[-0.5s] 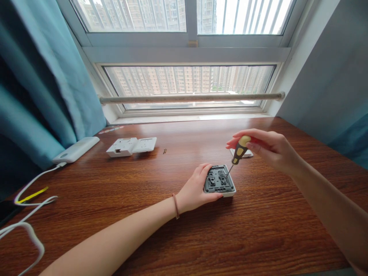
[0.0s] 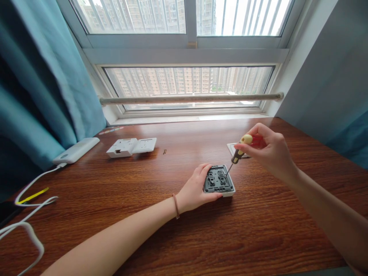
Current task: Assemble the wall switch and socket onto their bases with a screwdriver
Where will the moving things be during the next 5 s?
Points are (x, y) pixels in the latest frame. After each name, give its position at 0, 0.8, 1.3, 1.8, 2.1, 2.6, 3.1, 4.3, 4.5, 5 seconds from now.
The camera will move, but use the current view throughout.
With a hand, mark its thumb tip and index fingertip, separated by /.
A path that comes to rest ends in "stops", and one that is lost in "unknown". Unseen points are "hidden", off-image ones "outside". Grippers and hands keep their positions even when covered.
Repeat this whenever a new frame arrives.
yellow and black screwdriver: (238, 155) (238, 153) (237, 155) (237, 154) (236, 155) (236, 154) (234, 155) (241, 153) (242, 147) (266, 159)
right hand: (236, 147)/(242, 140) (240, 145)/(240, 139) (239, 147)/(230, 135) (238, 151)/(238, 142) (232, 152)/(242, 146) (233, 150)/(232, 130) (235, 155)/(231, 138) (232, 145)/(249, 141) (237, 137)/(250, 134) (258, 143)/(260, 148)

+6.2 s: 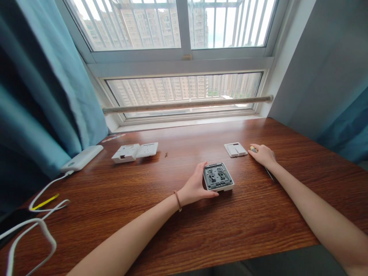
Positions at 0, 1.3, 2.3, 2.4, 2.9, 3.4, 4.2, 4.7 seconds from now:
yellow and black screwdriver: (256, 153) hidden hidden (260, 159) stops
white switch rocker: (232, 150) (232, 150) (223, 148) (218, 157) (211, 172) stops
left hand: (218, 197)/(211, 163) (217, 153)/(214, 146) (229, 158)/(222, 145) (223, 166)/(218, 152) (218, 182)/(211, 165) (215, 180)/(212, 166) stops
right hand: (250, 150)/(252, 145) (239, 154)/(237, 145) (238, 151)/(232, 148) (231, 155)/(225, 149) (220, 176)/(211, 171) (219, 178)/(212, 172) stops

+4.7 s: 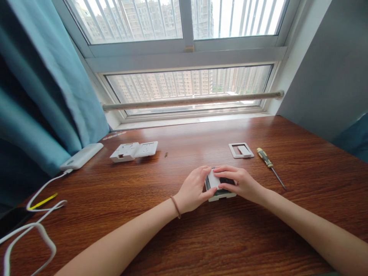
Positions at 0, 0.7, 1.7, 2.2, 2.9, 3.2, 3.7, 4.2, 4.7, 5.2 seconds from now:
white switch rocker: (243, 150) (243, 150) (213, 178) (220, 187) (224, 176) stops
white square switch frame: (241, 150) (241, 150) (241, 150) (241, 150) (241, 150) (241, 150) (241, 150) (241, 150) (238, 153) (219, 171)
left hand: (217, 189)/(216, 171) (215, 189)/(220, 174) (208, 175)/(211, 174) (214, 182)/(216, 175) (220, 204)/(226, 179) (220, 204)/(227, 180) (222, 205)/(228, 181) (219, 198)/(226, 181) (210, 182)/(208, 163) (215, 191)/(203, 158)
right hand: (220, 187)/(213, 177) (244, 156)/(242, 153) (228, 194)/(218, 190) (225, 199)/(221, 167) (227, 185)/(218, 165) (227, 179)/(217, 166) (226, 179)/(218, 164) (231, 166)/(227, 156) (239, 158)/(235, 160) (228, 184)/(216, 181)

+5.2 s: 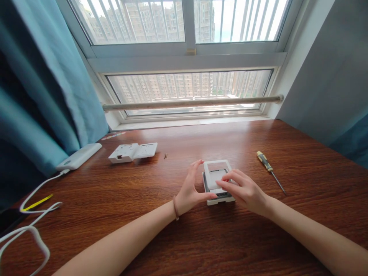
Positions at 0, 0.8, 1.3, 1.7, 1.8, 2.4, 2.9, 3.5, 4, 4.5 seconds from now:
switch mechanism on white base box: (219, 189) (219, 189) (220, 193) (219, 193) (220, 193) (219, 193) (218, 193) (219, 192) (221, 189) (233, 180)
white switch rocker: (213, 180) (213, 180) (213, 180) (213, 180) (213, 180) (212, 186) (211, 185) (212, 185) (216, 183) (232, 173)
white switch rocker: (223, 176) (223, 176) (223, 176) (223, 176) (223, 176) (223, 184) (221, 184) (223, 183) (227, 182) (241, 172)
white square switch frame: (219, 175) (219, 175) (218, 183) (219, 185) (219, 185) (219, 185) (217, 186) (219, 186) (220, 185) (232, 176)
left hand: (215, 196)/(203, 161) (212, 192)/(203, 162) (211, 206)/(208, 171) (213, 207)/(210, 172) (213, 207)/(210, 172) (213, 208)/(208, 174) (213, 212)/(209, 174) (214, 209)/(210, 175) (214, 212)/(209, 171) (215, 210)/(202, 165)
right hand: (229, 188)/(217, 185) (236, 186)/(227, 156) (236, 197)/(223, 163) (235, 199)/(222, 167) (235, 198)/(221, 168) (236, 200)/(220, 170) (235, 203)/(220, 170) (234, 204)/(221, 173) (237, 210)/(222, 166) (242, 198)/(237, 156)

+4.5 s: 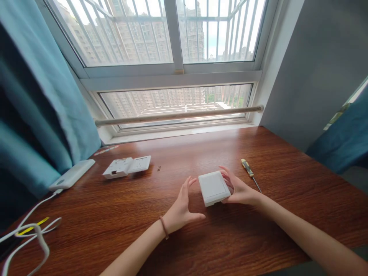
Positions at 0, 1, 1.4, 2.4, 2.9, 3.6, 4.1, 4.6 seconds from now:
switch mechanism on white base box: (214, 191) (261, 154) stops
white square switch frame: (214, 187) (262, 150) stops
five-hole socket module: (139, 164) (139, 164) (139, 164) (139, 164) (139, 165) (168, 169) (196, 192) (199, 192)
white square socket frame: (139, 164) (139, 164) (139, 164) (139, 164) (139, 165) (168, 169) (196, 192) (199, 192)
left hand: (203, 217)/(192, 177) (160, 233)/(149, 207) (164, 228)/(157, 200) (129, 173)/(124, 175) (132, 168)/(132, 170) (162, 177)/(160, 172) (192, 199)/(187, 186) (196, 209)/(192, 186)
right hand: (225, 204)/(221, 167) (268, 158)/(266, 144) (271, 157)/(267, 143) unknown

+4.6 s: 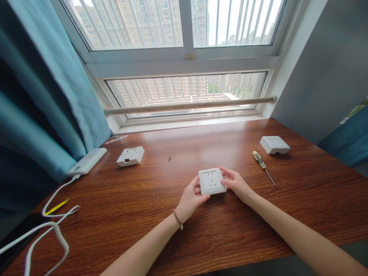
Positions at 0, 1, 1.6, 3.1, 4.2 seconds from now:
white square socket frame: (212, 181) (213, 181) (213, 182) (235, 155) (236, 154)
left hand: (211, 197)/(205, 175) (211, 195)/(206, 175) (204, 183)/(206, 176) (208, 186)/(206, 180) (204, 184)/(200, 177)
right hand: (221, 181)/(217, 168) (221, 196)/(217, 165) (220, 197)/(216, 166) (241, 162)/(235, 144) (255, 163)/(258, 157)

